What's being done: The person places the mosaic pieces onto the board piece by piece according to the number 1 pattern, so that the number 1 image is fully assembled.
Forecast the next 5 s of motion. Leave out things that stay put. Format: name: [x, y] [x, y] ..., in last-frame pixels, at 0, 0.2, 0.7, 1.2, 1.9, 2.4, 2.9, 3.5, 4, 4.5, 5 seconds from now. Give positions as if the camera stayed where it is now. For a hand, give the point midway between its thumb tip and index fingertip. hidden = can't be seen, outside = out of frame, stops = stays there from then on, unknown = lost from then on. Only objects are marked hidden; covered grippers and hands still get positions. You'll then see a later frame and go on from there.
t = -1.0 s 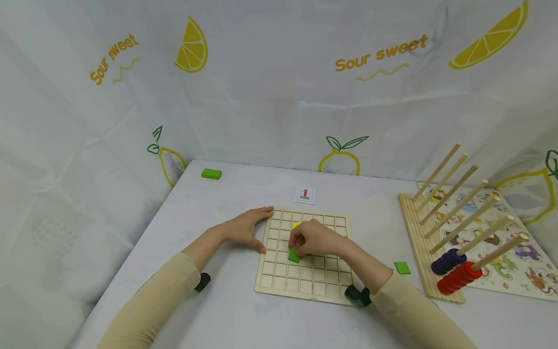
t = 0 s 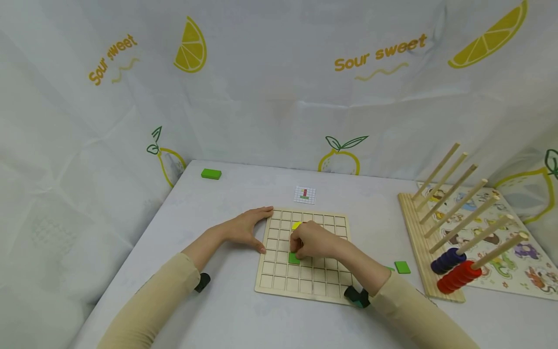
green square mosaic tile: [391, 269] [391, 269] [391, 269] [391, 269] [391, 269] [391, 269] [391, 269] [389, 271] [381, 263] [371, 256] [354, 238]
right hand: [301, 258] [302, 258] [302, 258] [306, 248] [341, 238] [361, 248] [384, 268] [390, 272] [382, 265] [373, 258] [359, 242]

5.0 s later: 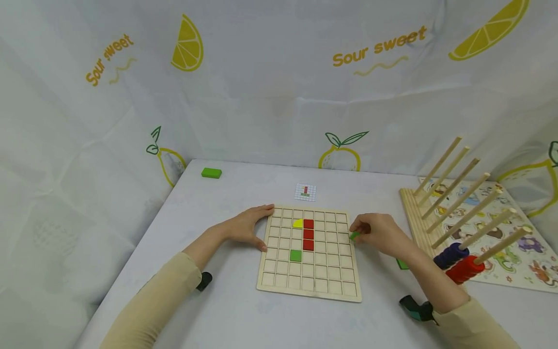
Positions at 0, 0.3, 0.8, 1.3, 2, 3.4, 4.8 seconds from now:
green square mosaic tile: [355, 236] [343, 233] [323, 239] [309, 250] [308, 256] stops
right hand: [360, 239] [349, 237] [330, 241] [313, 249] [314, 255] [314, 258] [365, 239]

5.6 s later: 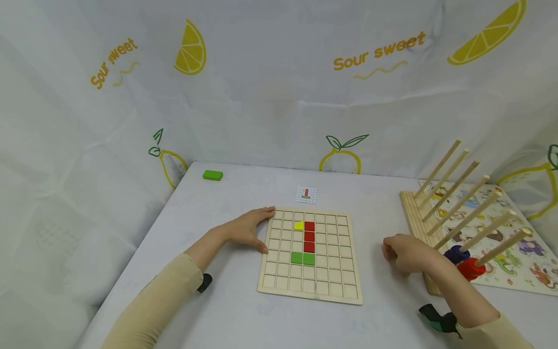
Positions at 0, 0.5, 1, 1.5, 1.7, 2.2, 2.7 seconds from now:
green square mosaic tile: [399, 262] [395, 260] [386, 252] [362, 243] [348, 242] [323, 248] [322, 256]
right hand: [402, 263] [402, 258] [392, 252] [368, 243] [354, 241] [330, 248] [328, 256]

